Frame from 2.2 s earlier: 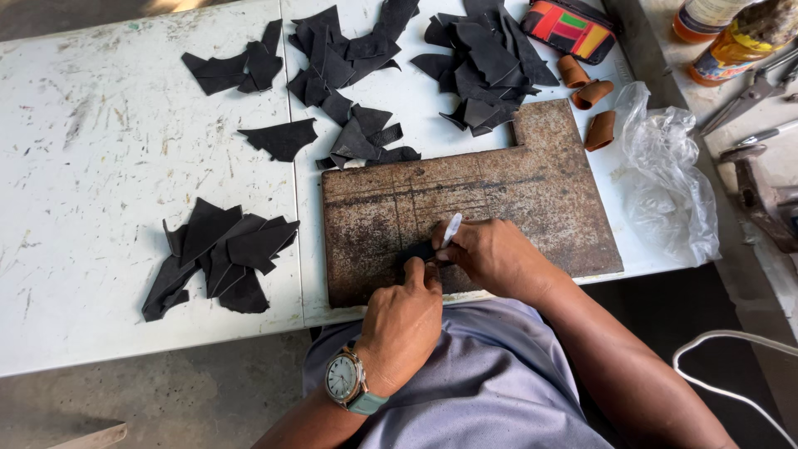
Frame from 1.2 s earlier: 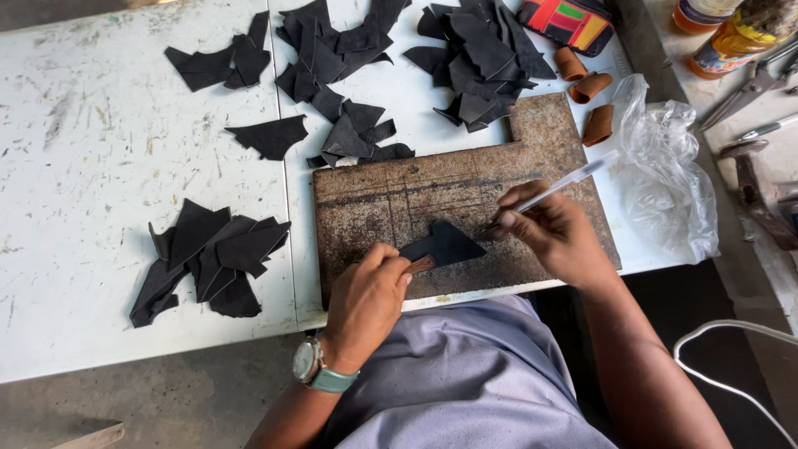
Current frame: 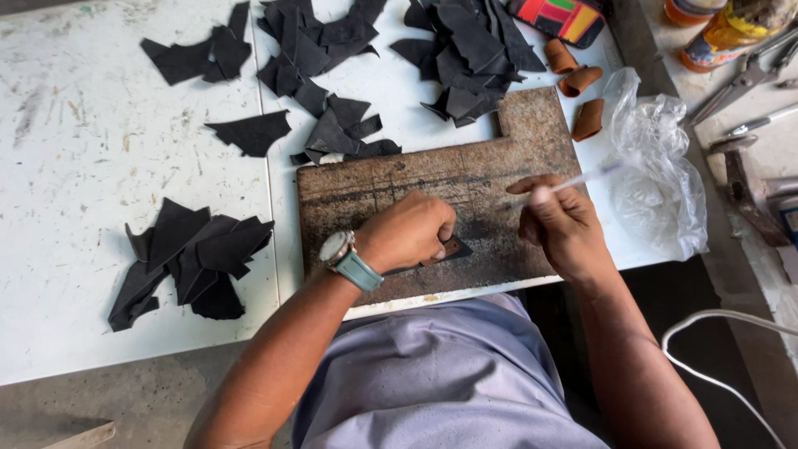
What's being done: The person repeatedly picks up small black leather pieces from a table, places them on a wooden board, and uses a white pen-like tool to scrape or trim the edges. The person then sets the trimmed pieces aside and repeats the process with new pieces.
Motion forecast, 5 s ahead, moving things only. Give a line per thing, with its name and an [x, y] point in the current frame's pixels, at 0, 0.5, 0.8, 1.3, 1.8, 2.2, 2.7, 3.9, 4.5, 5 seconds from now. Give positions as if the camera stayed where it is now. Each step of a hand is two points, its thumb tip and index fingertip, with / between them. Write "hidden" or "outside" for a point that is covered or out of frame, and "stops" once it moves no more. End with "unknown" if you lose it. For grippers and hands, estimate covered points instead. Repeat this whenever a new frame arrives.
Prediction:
white pen: [576, 182] [506, 251] [514, 248] [508, 250] [506, 253] [506, 252] [536, 201] [434, 223] [467, 215] [450, 226]
small brown template strip: [436, 249] [451, 258] [450, 256] [448, 257] [447, 258] [449, 258] [458, 254] hidden [451, 260] [446, 261]
angular black leather piece: [451, 251] [452, 239] [452, 237] [453, 239] [454, 241] [455, 242] [422, 241] [400, 251] [413, 251] [410, 253]
left hand: [447, 250]/[441, 239] [450, 257]/[456, 229] [447, 254]/[460, 221] [448, 255]/[457, 223] [445, 259]/[452, 232] [444, 257]/[452, 234] [445, 279]/[440, 269] [465, 306]/[462, 303] [456, 303]/[447, 279] [456, 301]/[451, 277]
right hand: [540, 189]/[516, 192] [471, 257]/[475, 233] [477, 252]/[479, 234] [472, 258]/[477, 238] [472, 258]/[477, 240] [474, 256]/[476, 238] [512, 203]/[499, 186] [420, 253]/[420, 241] [455, 245]/[455, 237] [452, 250]/[455, 240]

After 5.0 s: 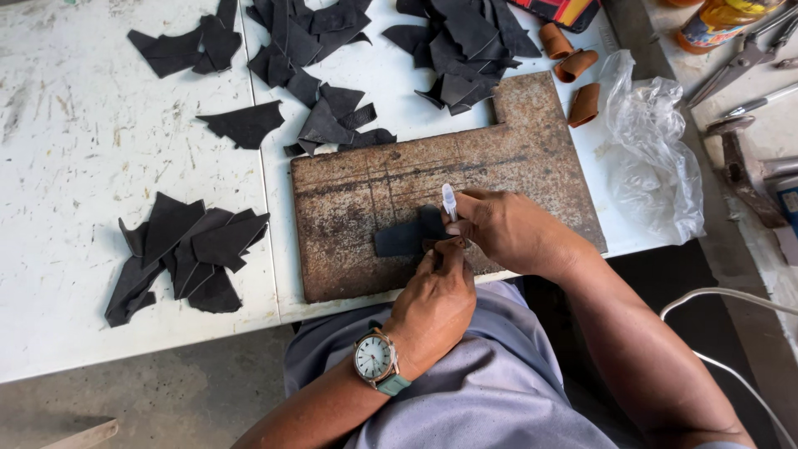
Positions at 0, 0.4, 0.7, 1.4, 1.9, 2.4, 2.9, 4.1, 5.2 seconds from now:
white pen: [450, 206] [451, 196] [450, 197] [422, 216] [448, 200] [437, 205] [453, 200] [491, 210] [567, 169]
small brown template strip: [446, 242] hidden hidden hidden hidden hidden hidden [458, 238] [423, 228]
angular black leather piece: [410, 234] [401, 238] [400, 239] [396, 239] [404, 238] [404, 239] [402, 242] [419, 223] [428, 233]
left hand: [456, 282]/[451, 259] [460, 282]/[452, 261] [459, 284]/[451, 260] [458, 292]/[453, 289] [453, 286]/[449, 259] [459, 288]/[457, 250] [458, 291]/[451, 256] [444, 256]/[449, 238] [421, 223]/[420, 204]
right hand: [452, 231]/[456, 220] [428, 229]/[430, 221] [426, 229]/[431, 223] [418, 242]/[423, 234] [438, 233]/[440, 226] [445, 233]/[458, 219] [440, 233]/[440, 226] [476, 245]/[476, 234] [549, 177]/[538, 177]

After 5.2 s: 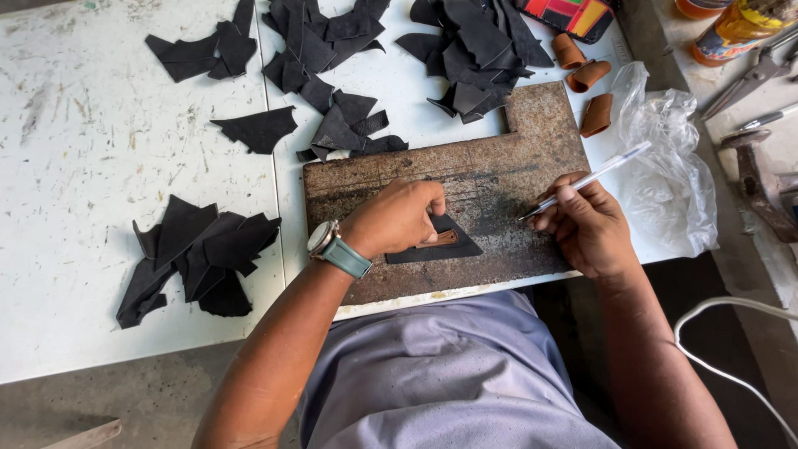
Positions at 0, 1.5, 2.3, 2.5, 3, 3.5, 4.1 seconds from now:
white pen: [586, 181] [417, 212] [435, 201] [452, 195] [428, 205] [447, 191] [468, 201]
angular black leather piece: [443, 244] [403, 251] [405, 250] [407, 252] [406, 252] [404, 250] [449, 240]
left hand: [436, 234]/[435, 215] [473, 295]/[465, 292] [464, 287]/[442, 253] [453, 284]/[440, 241] [452, 287]/[441, 242] [458, 286]/[444, 253] [431, 253]/[441, 244]
right hand: [567, 189]/[556, 188] [407, 245]/[408, 237] [420, 229]/[419, 223] [441, 226]/[441, 220] [435, 226]/[428, 202] [423, 224]/[426, 219] [456, 229]/[456, 217]

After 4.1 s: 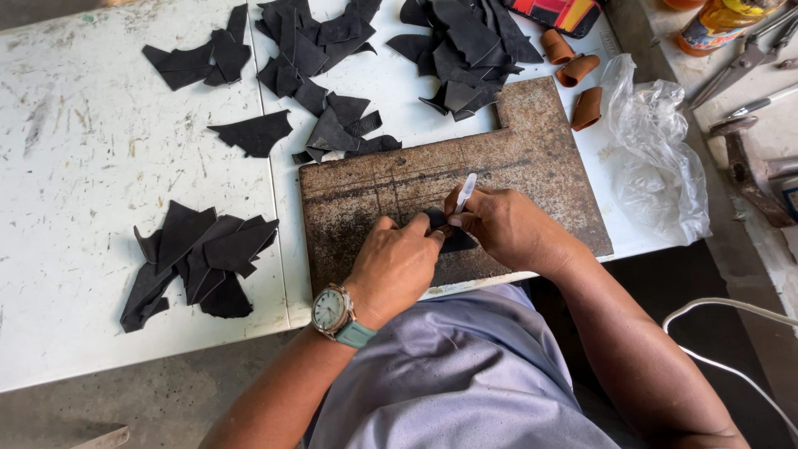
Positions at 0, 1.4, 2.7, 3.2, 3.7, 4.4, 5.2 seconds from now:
white pen: [464, 195] [462, 214] [481, 198] [478, 190] [433, 226] [564, 148] [565, 141]
small brown template strip: [441, 232] hidden [435, 230] [432, 232] [466, 205] [512, 167] [510, 162]
angular black leather piece: [446, 234] [418, 249] [434, 243] [436, 243] [423, 240] [311, 230] hidden
jagged triangular black leather piece: [254, 133] [254, 133] [254, 133] [254, 133] [254, 133] [254, 133] [240, 96]
left hand: [429, 247]/[439, 239] [417, 235]/[433, 228] [413, 221]/[438, 225] [411, 225]/[438, 226] [413, 255]/[401, 217] [267, 237]/[270, 224] [235, 108]/[232, 86]
right hand: [453, 222]/[453, 211] [434, 241]/[430, 230] [462, 225]/[458, 213] [459, 221]/[460, 213] [452, 237]/[449, 218] [526, 182]/[525, 179] [527, 180]/[521, 170]

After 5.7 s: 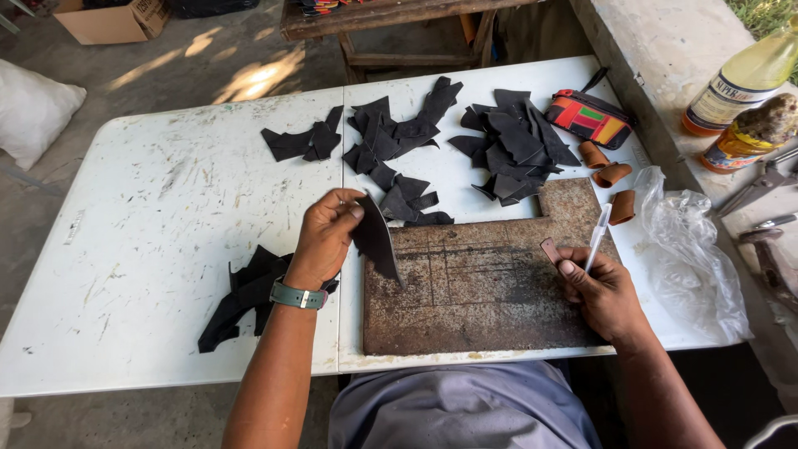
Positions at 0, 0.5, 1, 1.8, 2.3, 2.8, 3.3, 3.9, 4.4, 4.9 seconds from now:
white pen: [596, 239] [598, 243] [597, 245] [515, 253] [529, 258] [505, 283] [493, 279] [499, 279] [495, 298] [499, 306]
small brown template strip: [551, 252] [554, 255] [551, 257] [520, 264] [499, 270] [484, 303] [484, 307] [490, 316] [483, 322] [487, 325]
jagged triangular black leather piece: [375, 237] [503, 156] [506, 150] stops
small black leather piece: [410, 190] [413, 190] [416, 191] [477, 271] [501, 296] [487, 292] [485, 295] [486, 300] [486, 307] [486, 314]
left hand: [361, 212]/[364, 199] [430, 166]/[427, 151] [418, 201]/[408, 185] [469, 288]/[470, 269] [478, 297]/[479, 285] [467, 309]/[476, 301] [477, 316]/[476, 296] [477, 323]/[477, 310] [471, 317]/[474, 310] [472, 323]/[471, 317]
right hand: [566, 266]/[556, 259] [567, 268]/[559, 264] [565, 268]/[556, 265] [492, 287]/[492, 293] [515, 288]/[508, 286] [507, 309]/[505, 300] [499, 310]/[501, 295] [504, 315]/[502, 302] [502, 323]/[502, 310] [501, 322]/[498, 312]

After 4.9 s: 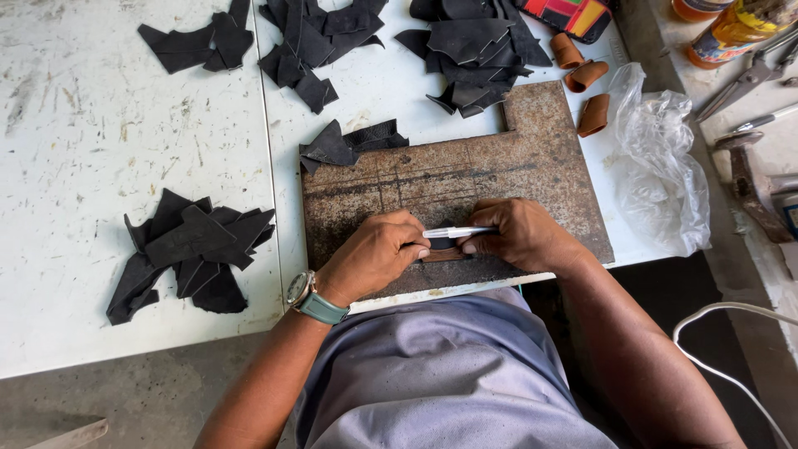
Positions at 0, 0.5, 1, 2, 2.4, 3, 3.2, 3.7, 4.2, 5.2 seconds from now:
white pen: [458, 232] [458, 235] [454, 223] [501, 216] [430, 204] [420, 214] [423, 188] [422, 188] [418, 221] [443, 219]
small black leather piece: [443, 244] [443, 247] [441, 241] [433, 247] [415, 257] [417, 258] [413, 245] [411, 250] [416, 258] [423, 258]
left hand: [428, 253]/[427, 247] [428, 255]/[427, 248] [445, 272]/[451, 260] [465, 295]/[457, 271] [469, 295]/[467, 281] [465, 294]/[460, 294] [464, 288]/[461, 270] [462, 289]/[459, 273] [462, 296]/[458, 293] [457, 300]/[454, 292]
right hand: [460, 250]/[456, 238] [462, 254]/[464, 239] [463, 259]/[467, 221] [459, 250]/[456, 242] [412, 244]/[414, 234] [407, 247]/[405, 238] [396, 233]/[397, 226] [407, 237]/[407, 222] [408, 254]/[409, 241] [427, 248]/[426, 235]

